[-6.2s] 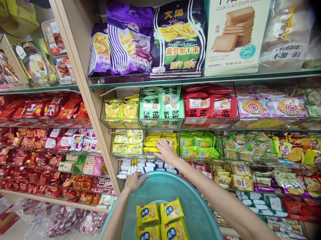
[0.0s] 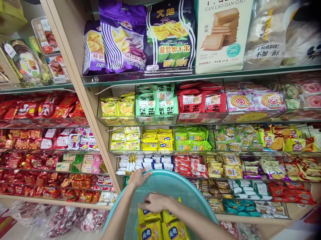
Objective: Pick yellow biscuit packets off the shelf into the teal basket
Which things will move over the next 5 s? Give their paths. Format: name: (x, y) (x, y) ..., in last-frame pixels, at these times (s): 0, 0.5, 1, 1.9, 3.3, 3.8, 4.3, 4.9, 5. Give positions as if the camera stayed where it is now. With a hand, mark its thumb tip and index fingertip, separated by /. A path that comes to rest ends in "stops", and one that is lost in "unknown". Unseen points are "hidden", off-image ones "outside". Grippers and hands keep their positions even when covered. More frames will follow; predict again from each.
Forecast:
teal plastic basket: (161, 212) (161, 210) (159, 208) (159, 208) (160, 207) (160, 206) (160, 201) stops
left hand: (152, 172)/(147, 176) (150, 170)/(146, 172) (147, 172)/(142, 178) (147, 171)/(142, 177) (147, 171)/(142, 177) (147, 171)/(142, 178) (148, 167)/(143, 171) stops
right hand: (141, 208)/(146, 209) (153, 156)/(150, 154) (153, 144)/(150, 138) (150, 146)/(150, 143) (153, 152)/(154, 147) (155, 149)/(155, 148) (156, 148)/(156, 148) (156, 153)/(154, 142) (156, 153)/(154, 143)

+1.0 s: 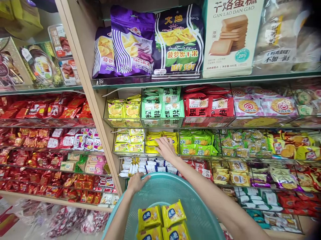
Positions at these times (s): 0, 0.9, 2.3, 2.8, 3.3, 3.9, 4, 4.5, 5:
teal plastic basket: (162, 213) (163, 213) (164, 212) (164, 211) (163, 206) stops
yellow biscuit packet: hidden hidden (153, 150) (154, 150) (154, 150) (157, 150) (157, 150) (157, 150) (156, 172)
left hand: (151, 175)/(145, 181) (150, 174)/(146, 179) (151, 173)/(146, 180) (151, 174)/(145, 181) (151, 169)/(147, 173) stops
right hand: (158, 147)/(154, 141) (155, 149)/(155, 145) (158, 155)/(158, 150) (159, 151)/(159, 151) (161, 151)/(161, 151) (161, 156)/(159, 145) (160, 156)/(158, 145) (160, 157)/(158, 146) (160, 181)/(153, 164)

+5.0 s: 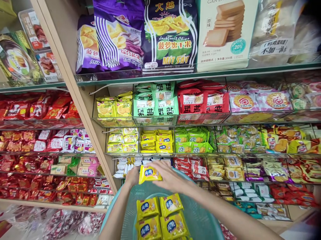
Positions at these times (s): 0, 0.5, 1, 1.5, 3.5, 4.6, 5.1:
yellow biscuit packet: (150, 173) (147, 205) (148, 209) (148, 208) (150, 213) (149, 217) (149, 217)
left hand: (147, 172)/(143, 172) (149, 169)/(144, 171) (150, 169)/(145, 174) (150, 169)/(145, 175) stops
right hand: (154, 182)/(147, 165) (151, 220)/(141, 196) (153, 225)/(142, 198) (151, 222)/(143, 198) (143, 208)/(150, 211) (160, 190)/(166, 200) unknown

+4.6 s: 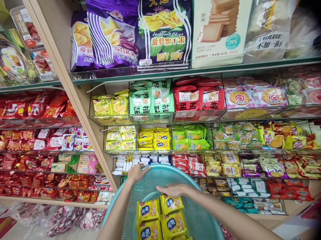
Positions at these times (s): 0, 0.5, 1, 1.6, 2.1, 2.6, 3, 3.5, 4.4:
left hand: (150, 166)/(145, 172) (150, 167)/(145, 169) (149, 168)/(144, 170) (149, 169)/(144, 171) (149, 171)/(144, 170) (150, 170)/(145, 172) (150, 170)/(145, 173) (148, 168)/(144, 170) (144, 168)/(140, 174)

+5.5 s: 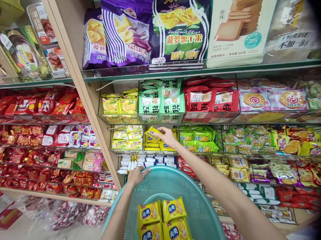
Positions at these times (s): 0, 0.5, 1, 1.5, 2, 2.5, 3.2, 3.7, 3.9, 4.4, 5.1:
pair of yellow biscuit packets: (153, 135) (161, 165) (174, 185) (176, 196) (175, 208) (174, 210) (173, 208) (171, 208) (175, 214) (170, 210) (174, 210)
right hand: (154, 133)/(155, 131) (163, 159)/(159, 161) (179, 176)/(169, 180) (179, 192)/(171, 186) (180, 222)/(167, 195) (179, 224)/(164, 195) (182, 228)/(167, 228) (180, 226)/(166, 229) (179, 209)/(164, 189) (165, 220)/(169, 188) (182, 214)/(164, 186)

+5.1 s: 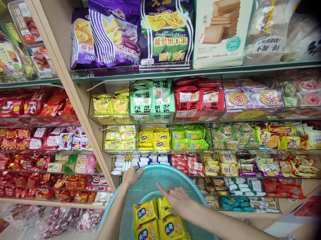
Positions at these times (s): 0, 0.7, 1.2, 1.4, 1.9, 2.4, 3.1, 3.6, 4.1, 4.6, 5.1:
teal plastic basket: (157, 208) (157, 208) (156, 205) (155, 204) (157, 200) (155, 202) (154, 203) (154, 204) (154, 205) (156, 208) (157, 209)
yellow biscuit packet: hidden hidden hidden hidden hidden (159, 143) (159, 144) (159, 143) (149, 162) (147, 191) (144, 197)
right hand: (175, 211)/(157, 185) (170, 223)/(152, 193) unknown

